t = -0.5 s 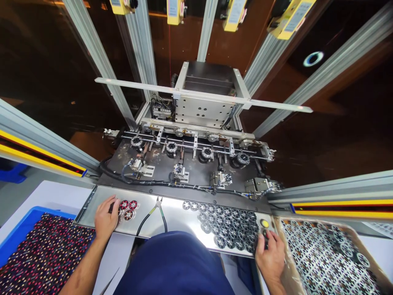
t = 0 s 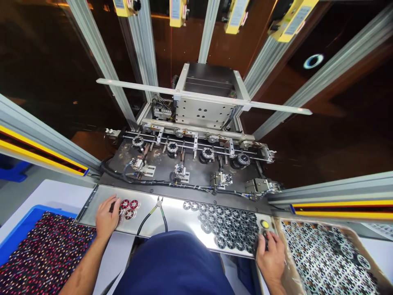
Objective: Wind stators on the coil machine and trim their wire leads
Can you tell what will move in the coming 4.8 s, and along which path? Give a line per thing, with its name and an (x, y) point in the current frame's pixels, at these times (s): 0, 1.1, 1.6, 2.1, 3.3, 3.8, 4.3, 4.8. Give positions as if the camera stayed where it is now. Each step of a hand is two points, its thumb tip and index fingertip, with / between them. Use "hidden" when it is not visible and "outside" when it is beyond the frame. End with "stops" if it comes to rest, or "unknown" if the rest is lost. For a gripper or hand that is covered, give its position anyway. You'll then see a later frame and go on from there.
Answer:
left hand: (120, 202)/(120, 200) (117, 202)/(120, 200) (118, 202)/(119, 200) (109, 204)/(112, 198) (141, 150)/(141, 141) (140, 152)/(141, 142) (137, 152)/(139, 141) (168, 157)/(168, 146)
right hand: (261, 238)/(265, 229) (268, 248)/(270, 237) (270, 244)/(269, 236) (165, 155)/(163, 152) unknown

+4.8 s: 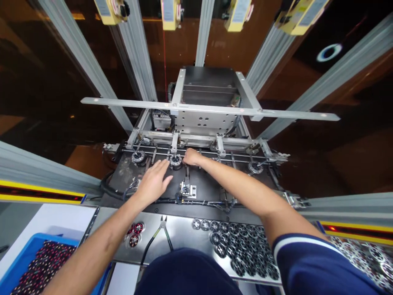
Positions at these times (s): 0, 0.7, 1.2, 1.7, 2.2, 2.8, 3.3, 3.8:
left hand: (170, 175)/(170, 162) (178, 177)/(178, 162) (177, 177)/(176, 164) (210, 184)/(214, 165) (213, 186)/(217, 166) (237, 184)/(234, 173) (249, 187)/(262, 172) (246, 188)/(262, 174)
right hand: (178, 159)/(181, 156) (175, 154)/(178, 154) (230, 176)/(227, 167) (218, 164)/(219, 161) (219, 156)/(221, 155) (256, 170)/(259, 170) (261, 163)/(263, 161) (263, 161)/(265, 160)

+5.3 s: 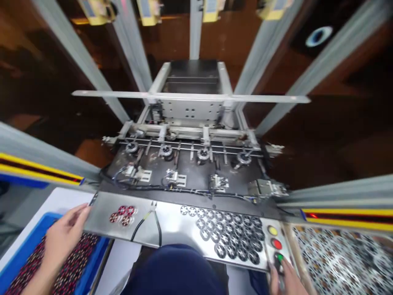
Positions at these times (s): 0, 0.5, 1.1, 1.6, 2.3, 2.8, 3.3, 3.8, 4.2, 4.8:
copper-wound stator: (114, 217) (114, 217) (114, 217) (81, 247) outside outside outside outside outside outside
left hand: (88, 212)/(89, 207) (105, 227)/(101, 219) (112, 226)/(105, 214) (91, 254)/(74, 238) outside outside outside outside outside outside

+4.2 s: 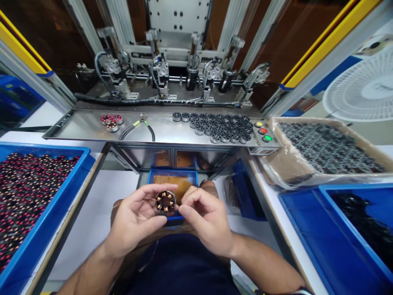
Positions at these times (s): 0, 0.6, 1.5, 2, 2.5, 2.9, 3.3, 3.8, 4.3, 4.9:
copper-wound stator: (165, 202) (167, 210) (165, 208) (165, 209) (167, 213) (170, 215) (174, 217) (174, 214) (175, 204) (177, 213)
left hand: (167, 218)/(169, 188) (171, 218)/(166, 197) (173, 217)/(167, 196) (173, 217)/(170, 196) (173, 219)/(171, 197) (178, 227)/(177, 201) (178, 235)/(183, 205) (181, 226)/(166, 207) (164, 215)/(179, 198) (159, 234)/(160, 197)
right hand: (180, 207)/(185, 214) (186, 197)/(187, 207) (183, 208)/(186, 216) (185, 213)/(186, 213) (186, 223)/(181, 222) (181, 236)/(183, 209) (187, 235)/(185, 233) (194, 218)/(188, 219) (191, 209)/(188, 210) (191, 211)/(188, 214)

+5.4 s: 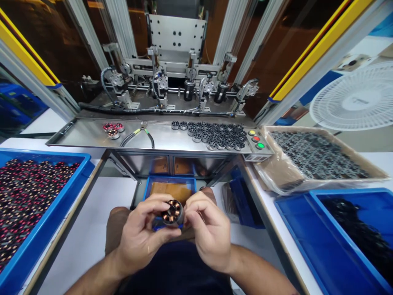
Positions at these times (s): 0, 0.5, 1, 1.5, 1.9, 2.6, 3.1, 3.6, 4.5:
copper-wound stator: (173, 211) (174, 214) (174, 217) (175, 221) (177, 220) (175, 212) (176, 217) (178, 223) (170, 197)
left hand: (177, 231)/(166, 207) (175, 226)/(165, 202) (171, 226)/(163, 208) (173, 240)/(161, 211) (175, 222)/(178, 212) (175, 228)/(170, 209) (173, 214)/(187, 212) (175, 204)/(194, 240) (173, 212)/(165, 195)
right hand: (189, 210)/(187, 220) (185, 205)/(184, 218) (185, 207)/(186, 220) (190, 209)/(188, 218) (187, 234)/(188, 218) (190, 218)/(186, 217) (194, 216)/(188, 218) (195, 214)/(191, 218) (185, 208)/(187, 224)

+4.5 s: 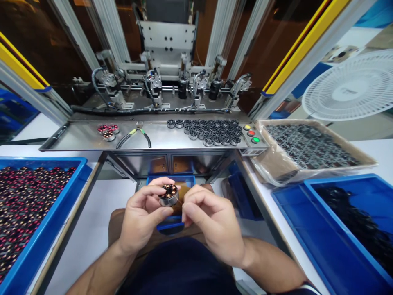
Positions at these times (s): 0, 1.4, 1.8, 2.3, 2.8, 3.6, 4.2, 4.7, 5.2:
copper-wound stator: (169, 195) (176, 204) (173, 205) (165, 221) (144, 217) (113, 216) (96, 215) (121, 205) (142, 206)
green-handled wire cutters: (139, 129) (139, 129) (139, 129) (139, 129) (139, 129) (137, 122) (138, 118) (169, 222) (170, 226)
left hand: (173, 209)/(164, 193) (179, 215)/(181, 191) (170, 214)/(174, 194) (158, 230)/(168, 212) (141, 223)/(147, 210) (118, 223)/(117, 203) (101, 221)/(98, 203) (126, 213)/(118, 194) (147, 215)/(143, 194)
right hand: (184, 204)/(187, 220) (190, 209)/(190, 211) (203, 198)/(201, 199) (180, 207)/(179, 212) (157, 222)/(158, 224) (146, 125)/(149, 128) (147, 123)/(150, 126) (181, 277)/(174, 229) (182, 247)/(165, 217)

